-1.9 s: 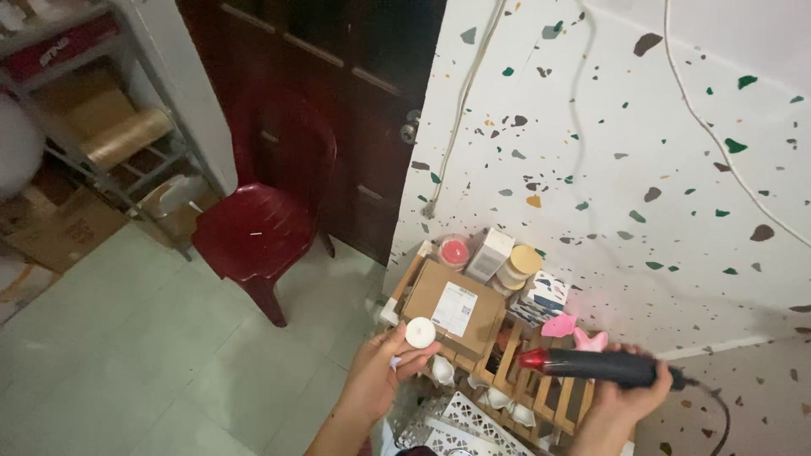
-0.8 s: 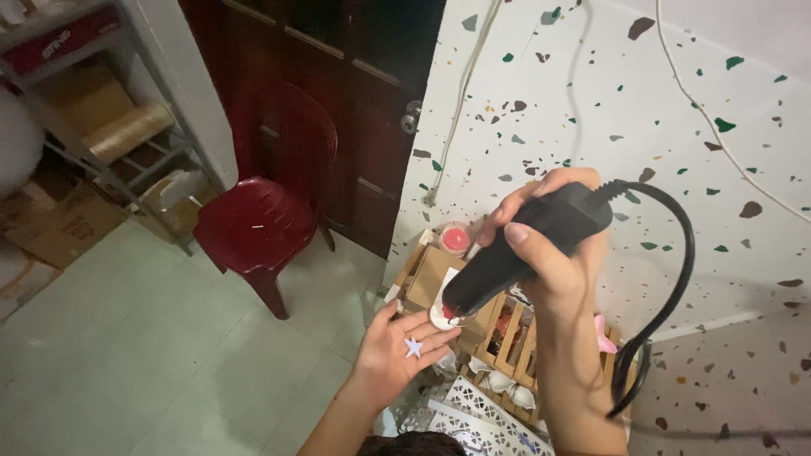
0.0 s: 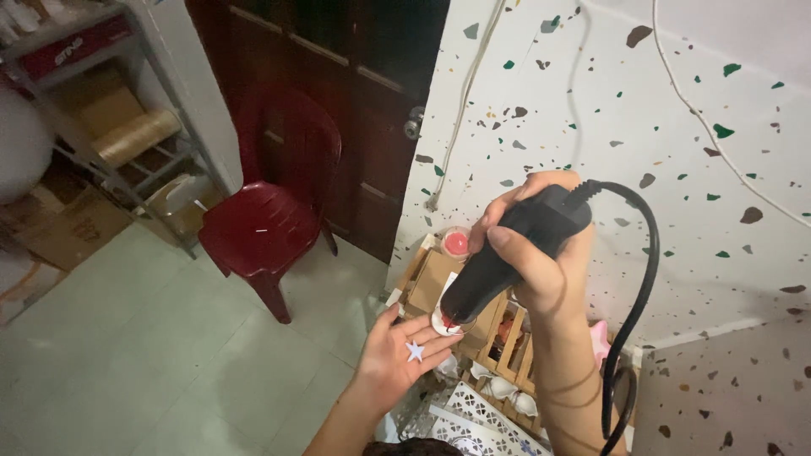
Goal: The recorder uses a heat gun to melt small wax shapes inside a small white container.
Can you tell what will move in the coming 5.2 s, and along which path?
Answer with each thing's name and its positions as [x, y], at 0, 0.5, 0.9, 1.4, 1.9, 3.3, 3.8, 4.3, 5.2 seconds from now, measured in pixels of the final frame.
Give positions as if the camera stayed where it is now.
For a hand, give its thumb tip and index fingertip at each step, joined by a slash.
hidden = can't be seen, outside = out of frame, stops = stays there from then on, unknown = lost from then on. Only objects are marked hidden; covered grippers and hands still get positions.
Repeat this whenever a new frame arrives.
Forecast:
black heat gun with red nozzle: [516, 253] [512, 254] [506, 252] [506, 251] [508, 251] [506, 242] [508, 238] [507, 241] [517, 253]
right hand: [499, 234]/[527, 192] [493, 236]/[521, 197] [486, 229]/[513, 190] [488, 228]/[515, 189] [484, 229]/[513, 189] [479, 223]/[505, 183] [482, 219]/[509, 181] [483, 218]/[509, 181] [487, 225]/[516, 184]

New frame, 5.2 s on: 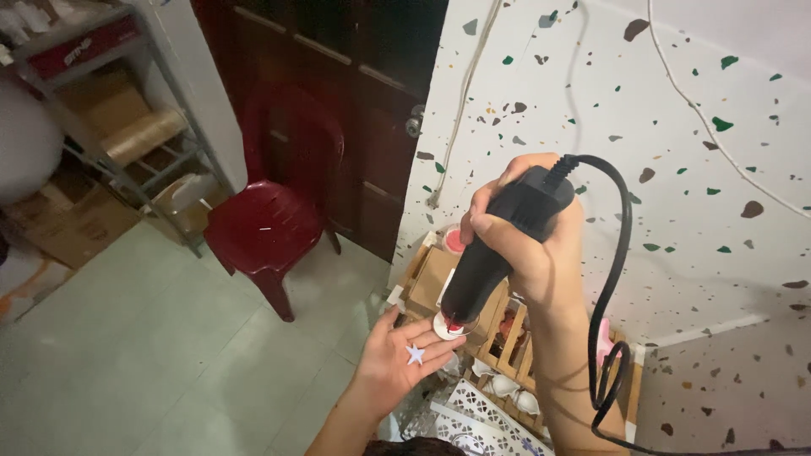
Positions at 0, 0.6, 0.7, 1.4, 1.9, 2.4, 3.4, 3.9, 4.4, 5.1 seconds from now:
black heat gun with red nozzle: [507, 243] [552, 238] [635, 256] [537, 350] [537, 340] stops
white tealight candle: [447, 327] [447, 325] [444, 327] [439, 326] [415, 295] [404, 288] [422, 306] [420, 309] [419, 312] [379, 316]
lavender wax star: [414, 355] [413, 355] [411, 357] [409, 360] [395, 337] [391, 329] [423, 301] [422, 304] [422, 308] [382, 313]
left hand: [394, 305]/[450, 320] [393, 308]/[447, 321] [391, 311]/[443, 323] [394, 320]/[436, 323] [363, 306]/[413, 296] [357, 309]/[402, 291] [378, 310]/[419, 303] [376, 311]/[420, 304] [377, 316]/[420, 308] [338, 321]/[389, 309]
right hand: [483, 220]/[511, 179] [551, 211]/[584, 182] [700, 223]/[716, 198] [593, 367]/[578, 362] [511, 329]/[512, 326] [397, 341]/[400, 328] [432, 301]/[427, 296] [430, 302]/[427, 296] [426, 307]/[422, 300] [389, 310]/[388, 301]

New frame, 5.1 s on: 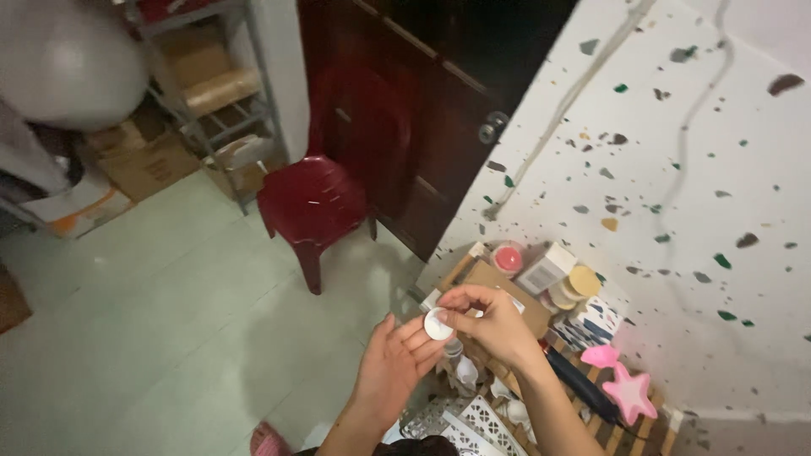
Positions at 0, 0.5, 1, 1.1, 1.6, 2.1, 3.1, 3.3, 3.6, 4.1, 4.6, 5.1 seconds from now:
white tealight candle: [438, 324] [319, 311] [76, 338] [13, 357] outside outside outside stops
lavender wax star: [440, 320] [321, 307] [73, 334] [7, 354] outside outside outside stops
left hand: [389, 315]/[437, 314] [273, 317]/[327, 302] [21, 363]/[110, 325] outside/[55, 340] outside outside outside outside outside outside outside outside
right hand: [441, 317]/[441, 307] [341, 289]/[333, 279] [100, 323]/[108, 297] [43, 338]/[46, 312] outside outside outside outside outside outside outside unknown

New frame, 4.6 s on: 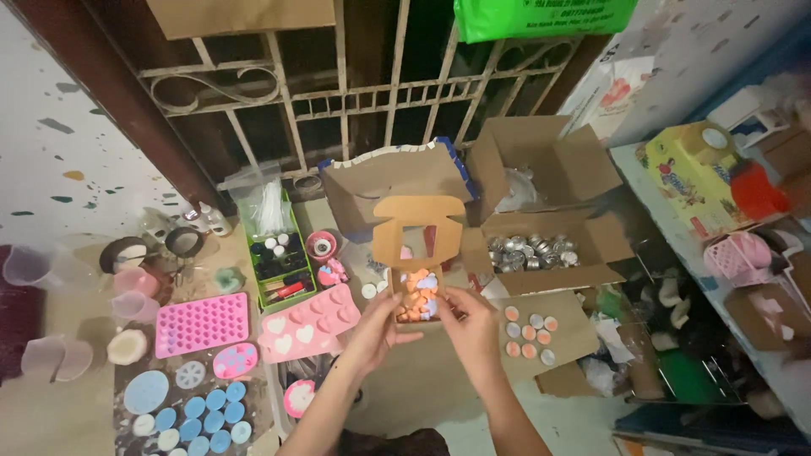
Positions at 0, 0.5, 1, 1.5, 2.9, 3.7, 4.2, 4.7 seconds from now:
white tealight candle: [371, 322] [371, 322] [371, 322] [371, 322] [371, 322] [371, 322] [400, 312] [440, 298]
small cardboard box of wax shapes: [417, 291] [414, 301] [414, 307] [414, 313] [424, 352] [429, 361] stops
orange wax shape: hidden hidden hidden hidden hidden [465, 354] [472, 378] [487, 336]
left hand: [394, 296]/[404, 284] [387, 303]/[406, 287] [397, 311]/[411, 298] [397, 316]/[407, 302] [419, 348]/[426, 357] [423, 365]/[416, 360] [373, 337]/[367, 316] [445, 311]/[429, 280]
right hand: [440, 302]/[443, 288] [446, 310]/[432, 285] [435, 308]/[436, 290] [422, 317]/[425, 304] [431, 367]/[428, 357] [472, 356]/[461, 345] [471, 369]/[470, 373] [507, 324]/[476, 315]

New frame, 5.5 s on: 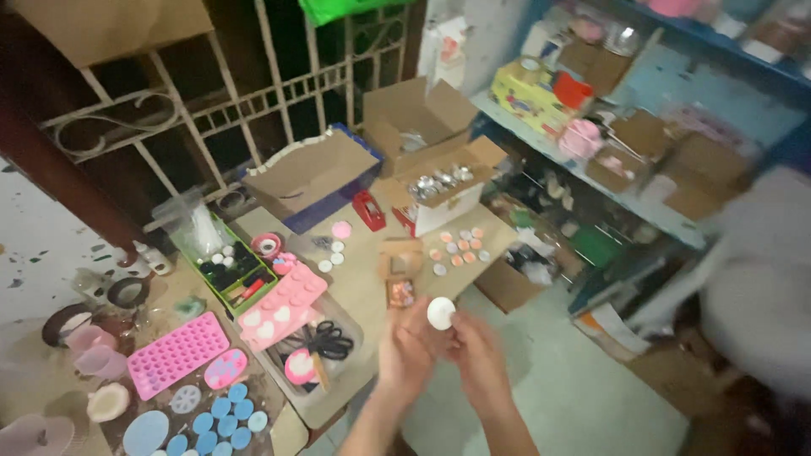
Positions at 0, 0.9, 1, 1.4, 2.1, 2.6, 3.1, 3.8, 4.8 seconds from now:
white tealight candle: [441, 313] outside outside outside hidden hidden hidden hidden hidden
left hand: [397, 310]/[429, 299] outside outside outside unknown
right hand: [459, 319]/[448, 320] outside outside outside unknown

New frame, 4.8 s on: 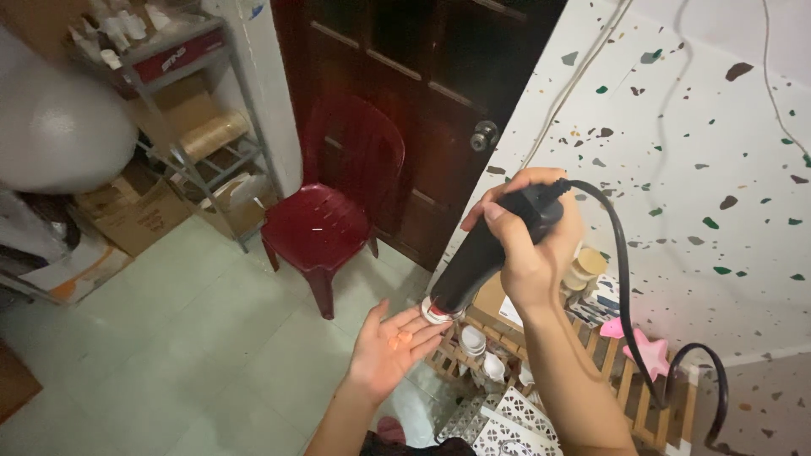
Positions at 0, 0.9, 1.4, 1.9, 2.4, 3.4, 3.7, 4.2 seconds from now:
black heat gun with red nozzle: [494, 247] [490, 236] [491, 236] [489, 237] [487, 236] [487, 238] [485, 234] [486, 231]
right hand: [496, 210]/[512, 191] [494, 194]/[509, 178] [496, 194]/[511, 173] [490, 197]/[505, 176] [487, 196]/[499, 174] [489, 192]/[503, 177] [487, 191]/[499, 174] [485, 188]/[499, 168]

